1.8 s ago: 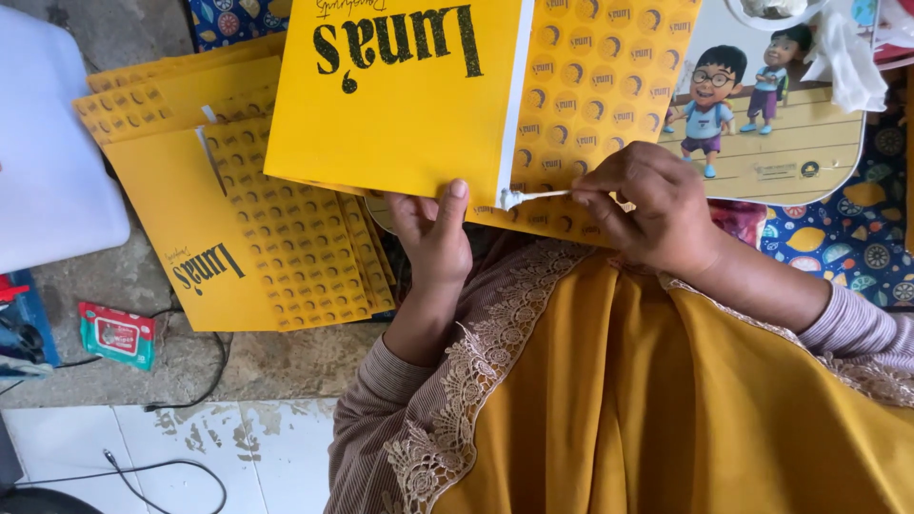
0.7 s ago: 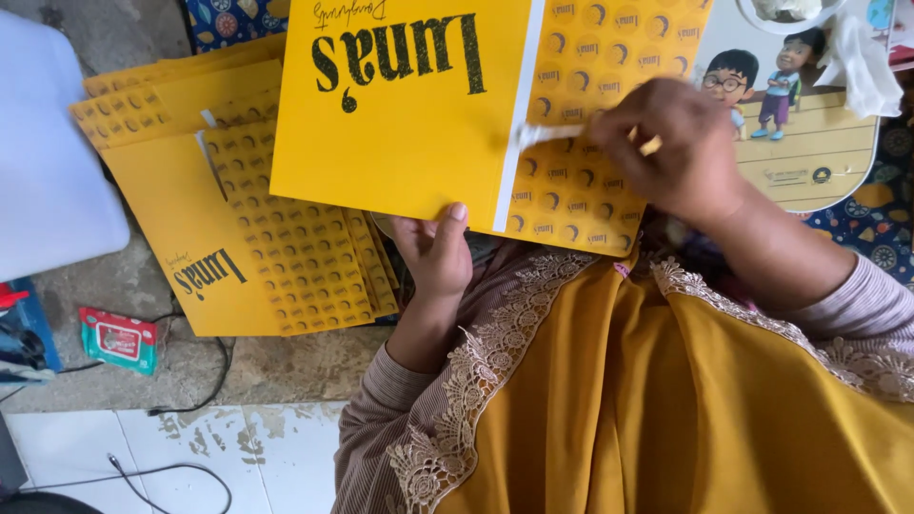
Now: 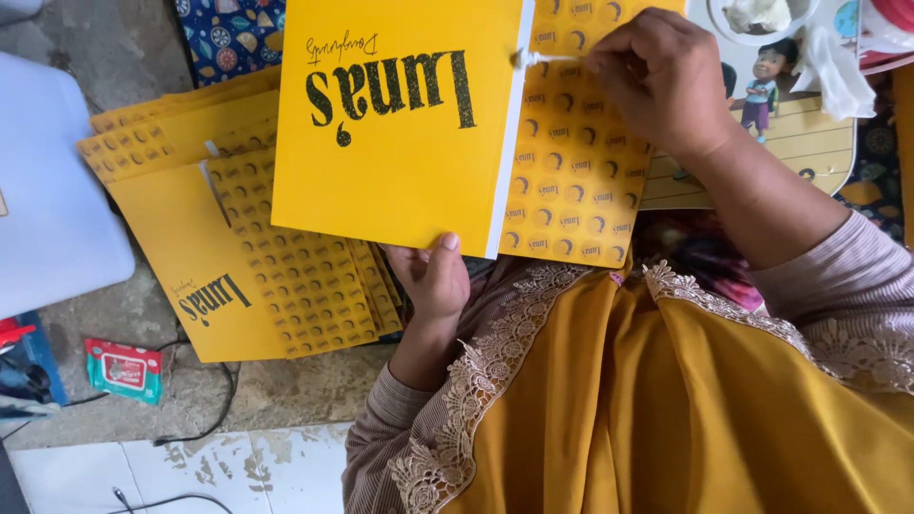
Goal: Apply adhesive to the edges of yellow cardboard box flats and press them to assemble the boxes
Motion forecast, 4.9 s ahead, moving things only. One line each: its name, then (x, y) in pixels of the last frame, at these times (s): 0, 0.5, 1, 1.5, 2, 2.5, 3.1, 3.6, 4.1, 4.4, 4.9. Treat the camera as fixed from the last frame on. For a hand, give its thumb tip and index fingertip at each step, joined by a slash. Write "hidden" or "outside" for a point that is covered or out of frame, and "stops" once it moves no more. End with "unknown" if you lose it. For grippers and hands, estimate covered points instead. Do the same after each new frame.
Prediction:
yellow Luna's cardboard box flat: (471, 93) (475, 86) (457, 46) (429, 27) (437, 65) (436, 64) (405, 80) (420, 91) (427, 90) (443, 89) (443, 112)
thin glue applicator stick: (557, 59) (583, 4) hidden hidden hidden hidden hidden hidden hidden hidden hidden
left hand: (449, 239)/(401, 208) (449, 255)/(387, 216) (371, 220)/(350, 166) (335, 227)/(328, 164) (342, 226)/(322, 173) (350, 223)/(312, 164) (387, 188)/(390, 219) (400, 210)/(365, 168) (382, 181)/(269, 177) (389, 182)/(368, 149) (382, 226)/(334, 182)
right hand: (596, 56)/(603, 57) (618, 16)/(622, 18) outside outside/(912, 186) outside (449, 167)/(448, 132) (486, 199)/(493, 180) (494, 154)/(497, 149) (435, 146)/(451, 137) (440, 148)/(447, 133) (433, 169)/(429, 187)

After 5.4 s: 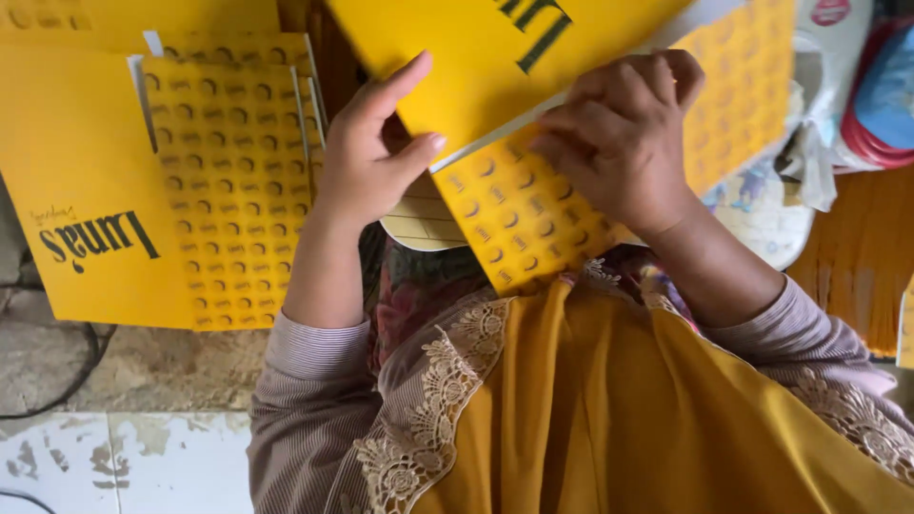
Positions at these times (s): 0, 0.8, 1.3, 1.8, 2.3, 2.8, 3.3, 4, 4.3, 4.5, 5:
yellow Luna's cardboard box flat: (578, 71) (578, 59) (578, 57) (585, 59) (592, 46) (589, 42) (592, 41) (591, 43) (593, 40) (590, 39) (587, 32)
left hand: (439, 134)/(424, 60) (470, 166)/(432, 82) (467, 171)/(432, 75) (471, 167)/(428, 71) (468, 158)/(431, 68) (462, 154)/(427, 73) (462, 152)/(428, 72) (463, 151)/(427, 71) (464, 158)/(431, 71) (459, 146)/(429, 65) (453, 134)/(420, 53)
right hand: (527, 128)/(545, 119) (522, 113)/(537, 106) (523, 115)/(540, 106) (527, 117)/(540, 104) (551, 142)/(549, 105) (555, 138)/(550, 103) (581, 152)/(582, 103) (587, 148)/(589, 107) (583, 94)/(573, 67) (581, 96)/(579, 83) (555, 171)/(556, 96)

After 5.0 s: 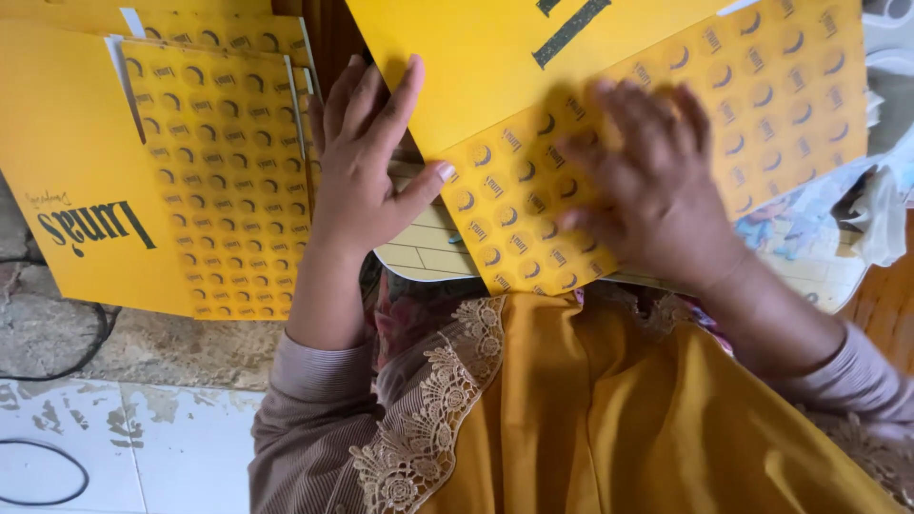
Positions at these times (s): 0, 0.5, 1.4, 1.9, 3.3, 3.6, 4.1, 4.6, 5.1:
yellow Luna's cardboard box flat: (614, 64) (624, 36) (626, 3) outside (621, 1) (618, 13) (605, 26) (608, 60) (589, 113)
left hand: (450, 164)/(413, 73) (430, 73)/outside (581, 30)/outside (573, 26)/outside (560, 10)/outside (497, 38)/outside (373, 70)/(343, 35) (406, 139)/(383, 104) (404, 161)/(355, 98)
right hand: (558, 224)/(569, 134) (637, 239)/(620, 236) (555, 252)/(547, 141) (553, 254)/(542, 142) (551, 259)/(543, 159) (552, 260)/(554, 186) (653, 194)/(643, 198) (827, 80)/(837, 49) (725, 117)/(718, 105)

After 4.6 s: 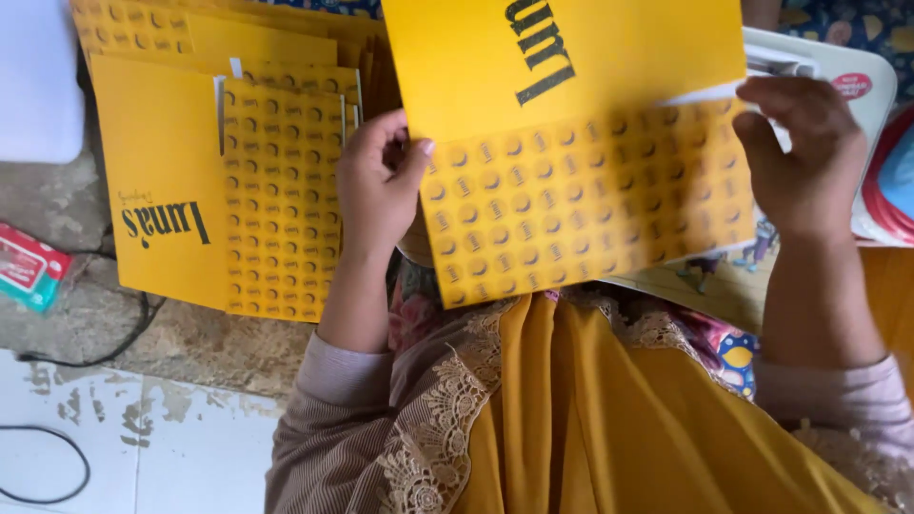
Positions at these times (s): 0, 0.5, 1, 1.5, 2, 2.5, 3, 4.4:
yellow Luna's cardboard box flat: (574, 93) (566, 137) (547, 142) (554, 145) (565, 142) (567, 140) (584, 118) (564, 85)
crumpled white tissue: (820, 233) (820, 233) (665, 212) (519, 192) (634, 192) (756, 191) (787, 195) (787, 195)
left hand: (424, 144)/(409, 117) (422, 164)/(389, 118) (410, 165)/(395, 130) (411, 187)/(399, 140) (431, 177)/(413, 128) (400, 136)/(407, 98) (448, 98)/(454, 44) (436, 43)/(425, 10)
right hand: (745, 115)/(745, 91) (665, 136)/(658, 126) (805, 234)/(808, 222) (538, 198)/(531, 179) (803, 228)/(768, 197) (733, 170)/(719, 143) (450, 301)/(435, 218) (452, 273)/(445, 178)

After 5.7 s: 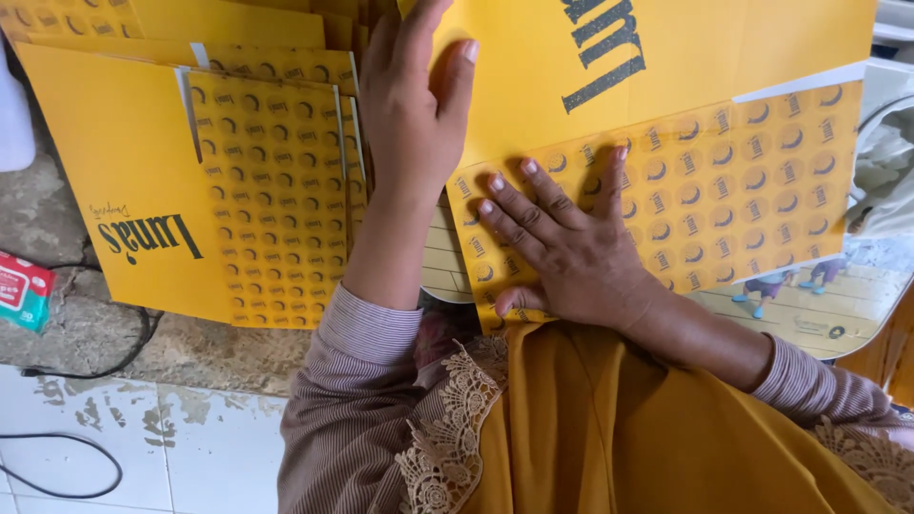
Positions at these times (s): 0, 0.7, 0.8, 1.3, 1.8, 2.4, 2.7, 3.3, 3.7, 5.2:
left hand: (461, 38)/outside (470, 46)/outside (472, 47)/outside (472, 52)/(450, 2) (470, 52)/(450, 2) (467, 49)/outside (462, 51)/outside (454, 43)/outside (622, 83)/(674, 36) (628, 70)/(676, 30)
right hand: (484, 311)/(475, 204) (486, 306)/(474, 203) (484, 306)/(476, 203) (483, 302)/(475, 201) (482, 303)/(474, 199) (535, 256)/(558, 165) (598, 248)/(637, 145) (596, 253)/(635, 152) stops

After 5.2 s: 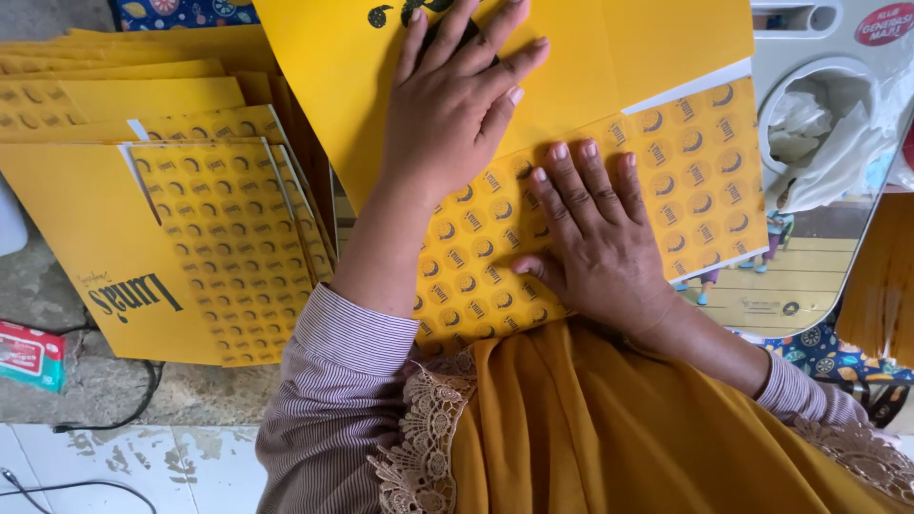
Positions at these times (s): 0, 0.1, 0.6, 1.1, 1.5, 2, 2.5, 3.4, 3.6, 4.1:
left hand: (511, 90)/(547, 45) (516, 91)/(547, 46) (514, 155)/(539, 43) (515, 153)/(541, 44) (494, 82)/(522, 22) (501, 170)/(535, 46) (502, 173)/(538, 48) (508, 173)/(531, 31) stops

